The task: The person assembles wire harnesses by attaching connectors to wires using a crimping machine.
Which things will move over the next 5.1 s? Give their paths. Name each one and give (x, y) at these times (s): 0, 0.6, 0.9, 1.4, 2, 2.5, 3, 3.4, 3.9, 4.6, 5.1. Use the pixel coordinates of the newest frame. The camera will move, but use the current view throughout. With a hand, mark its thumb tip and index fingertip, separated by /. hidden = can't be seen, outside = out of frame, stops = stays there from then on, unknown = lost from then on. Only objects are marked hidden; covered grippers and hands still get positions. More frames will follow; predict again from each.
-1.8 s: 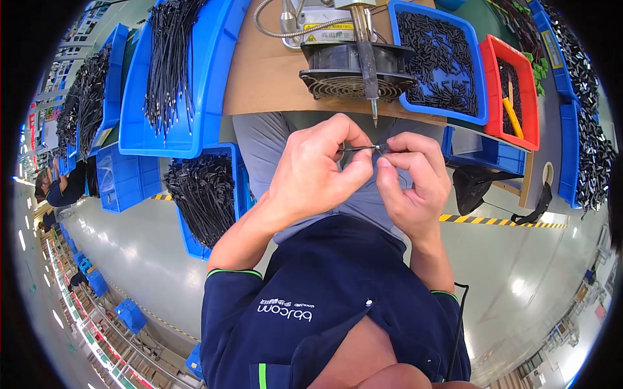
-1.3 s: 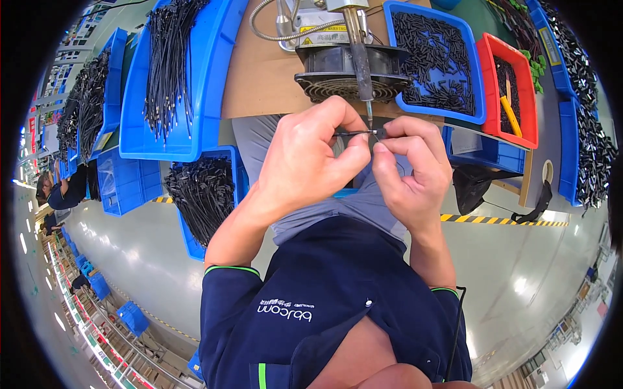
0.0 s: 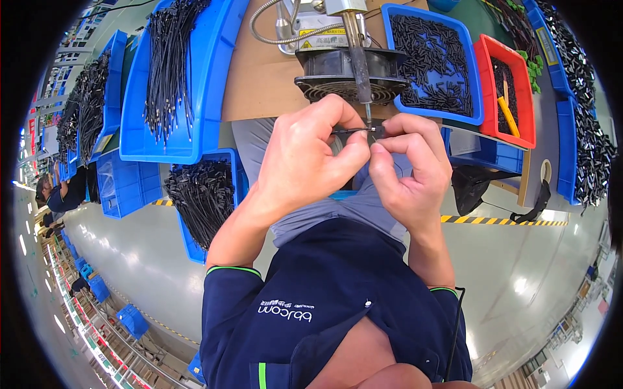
thin black cable with connector: (352, 129) (349, 154) (347, 161) (328, 174) (237, 193) hidden hidden hidden hidden hidden hidden
thin black cable with connector: hidden hidden hidden hidden hidden hidden hidden hidden (155, 46) (348, 194) (351, 189)
small black plastic housing: hidden hidden hidden hidden hidden hidden hidden hidden hidden (377, 187) (390, 183)
thin silver solder wire: hidden (391, 154) hidden hidden hidden hidden hidden hidden hidden hidden (401, 177)
left hand: (354, 137)/(348, 130) (357, 160)/(353, 157) (362, 167)/(357, 164) (331, 176)/(326, 172) (240, 193)/(238, 192) (152, 195)/(148, 190) (199, 51)/(199, 48) (234, 27)/(223, 32) (161, 11)/(168, 14) (355, 200)/(354, 195) (362, 195)/(361, 187)
right hand: (376, 150)/(382, 147) (388, 165)/(394, 153) (381, 168)/(383, 156) (459, 108)/(461, 103) (455, 82)/(458, 77) (470, 75)/(472, 70) (454, 135)/(450, 123) (435, 167)/(432, 158) (413, 170)/(413, 162) (382, 189)/(378, 175) (381, 191)/(381, 176)

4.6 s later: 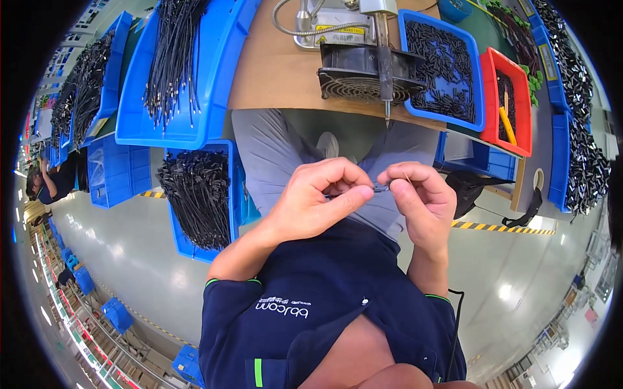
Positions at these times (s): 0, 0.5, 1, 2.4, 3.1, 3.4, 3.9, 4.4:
thin black cable with connector: (356, 191) (359, 186) (359, 184) (367, 171) (362, 174) (359, 167) (362, 161) (363, 156)
small black plastic housing: (386, 185) (397, 182) (392, 183) (395, 173) (388, 175) (382, 164) (387, 159) (388, 155)
left hand: (363, 196)/(362, 192) (370, 193)/(369, 185) (366, 189)/(366, 182) (375, 179)/(369, 170) (368, 180)/(364, 173) (362, 173)/(357, 167) (366, 168)/(360, 160) (368, 163)/(362, 156)
right hand: (392, 187)/(388, 173) (388, 190)/(389, 175) (472, 162)/(475, 159) (386, 182)/(389, 168) (388, 180)/(391, 163) (398, 179)/(403, 169) (382, 177)/(390, 174) (384, 169)/(392, 168)

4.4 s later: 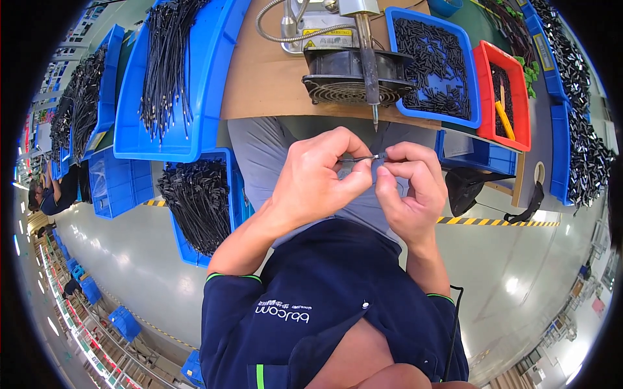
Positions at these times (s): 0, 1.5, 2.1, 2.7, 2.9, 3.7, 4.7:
thin black cable with connector: (356, 159) (359, 131) (360, 131) (354, 150) (354, 162) (296, 173) hidden
small black plastic housing: (382, 157) (382, 131) (384, 130) (382, 148) (383, 164) (321, 162) hidden
thin silver solder wire: hidden hidden hidden (391, 155) (406, 134) (444, 79) hidden
left hand: (361, 165)/(355, 159) (359, 139)/(353, 132) (360, 138)/(357, 129) (358, 158)/(352, 151) (365, 167)/(361, 166) (298, 178)/(294, 177) (125, 140)/(125, 133)
right hand: (378, 171)/(386, 169) (379, 146)/(387, 144) (379, 148)/(387, 146) (390, 162)/(399, 156) (393, 171)/(396, 158) (447, 85)/(453, 83) (456, 121)/(455, 112)

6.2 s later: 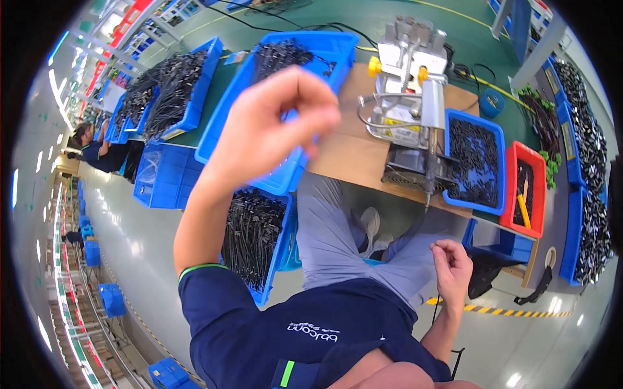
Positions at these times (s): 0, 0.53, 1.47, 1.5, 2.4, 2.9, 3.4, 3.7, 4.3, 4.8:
thin black cable with connector: (295, 117) (386, 253) (396, 252) (397, 252) (400, 244) (403, 237) (401, 241) (399, 240) (399, 234) (401, 228)
small black plastic housing: hidden (410, 251) (414, 253) (418, 253) (424, 250) (426, 239) (423, 241) (420, 241) (418, 234) (419, 230)
left hand: (329, 121)/(325, 111) (388, 259)/(388, 255) (406, 256)/(405, 251) (404, 256)/(403, 251) (400, 248)/(401, 249) (409, 244)/(408, 235) (405, 244)/(402, 241) (405, 246)/(401, 241) (402, 240)/(398, 232) (402, 233)/(400, 226)
right hand: (433, 250)/(435, 246) (410, 254)/(411, 244) (421, 254)/(424, 246) (428, 252)/(432, 245) (421, 257)/(427, 243) (421, 250)/(425, 240) (418, 251)/(422, 240) (415, 251)/(419, 239) (420, 247)/(426, 244) (415, 240)/(420, 238)

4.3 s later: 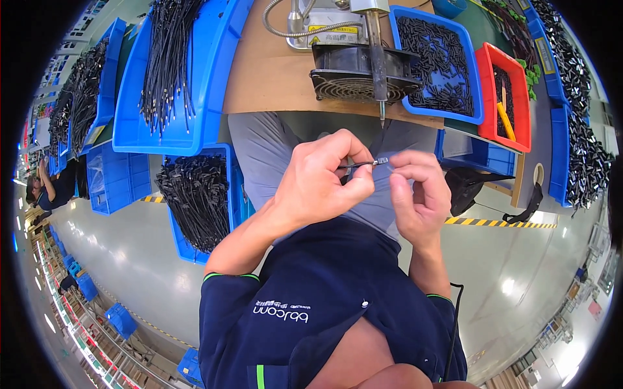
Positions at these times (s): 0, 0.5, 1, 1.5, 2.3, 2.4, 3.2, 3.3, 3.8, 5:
thin black cable with connector: (357, 164) (359, 156) (361, 143) (361, 127) (362, 127) (362, 127) (358, 161) (356, 161) (296, 167) hidden
small black plastic housing: (383, 160) (383, 156) (385, 143) (386, 127) (386, 126) (386, 126) (389, 161) (389, 159) (319, 154) hidden
thin silver solder wire: hidden hidden hidden hidden hidden hidden hidden hidden (368, 149) (331, 168)
left hand: (362, 171)/(356, 161) (361, 162)/(356, 153) (364, 150)/(357, 142) (364, 136)/(357, 126) (366, 136)/(357, 126) (366, 136)/(357, 127) (366, 172)/(363, 165) (365, 173)/(361, 166) (301, 168)/(296, 166) (202, 153)/(201, 155)
right hand: (389, 176)/(395, 172) (380, 168)/(386, 166) (379, 154)/(387, 153) (381, 140)/(388, 138) (382, 147)/(389, 145) (382, 147)/(389, 146) (385, 172)/(384, 158) (384, 171)/(382, 158) (367, 161)/(362, 157) (339, 179)/(335, 185)

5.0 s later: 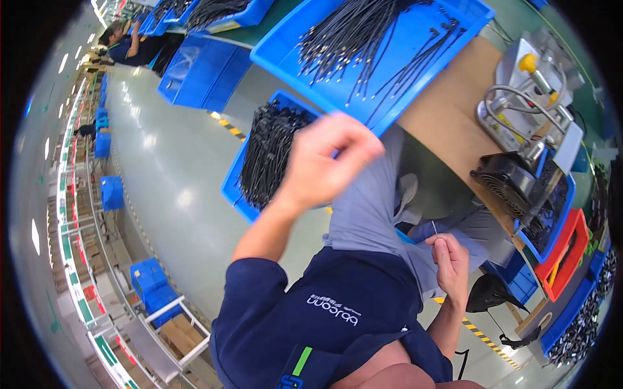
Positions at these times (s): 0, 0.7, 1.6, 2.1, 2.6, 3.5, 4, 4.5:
thin black cable with connector: hidden hidden (415, 246) (426, 246) (448, 257) stops
thin silver solder wire: (434, 229) (486, 262) (546, 205) (526, 227) (495, 255) (491, 260) hidden hidden
left hand: (373, 150)/(370, 149) (428, 47)/(410, 42) (409, 253)/(419, 247) (431, 256)/(432, 251) (449, 264)/(447, 259) (452, 263)/(450, 260) stops
right hand: (435, 242)/(427, 243) (483, 272)/(474, 267) (543, 216)/(542, 218) (548, 230)/(547, 234) (476, 269)/(480, 259) (472, 272)/(475, 263) (466, 273)/(474, 266) (545, 296)/(548, 295)

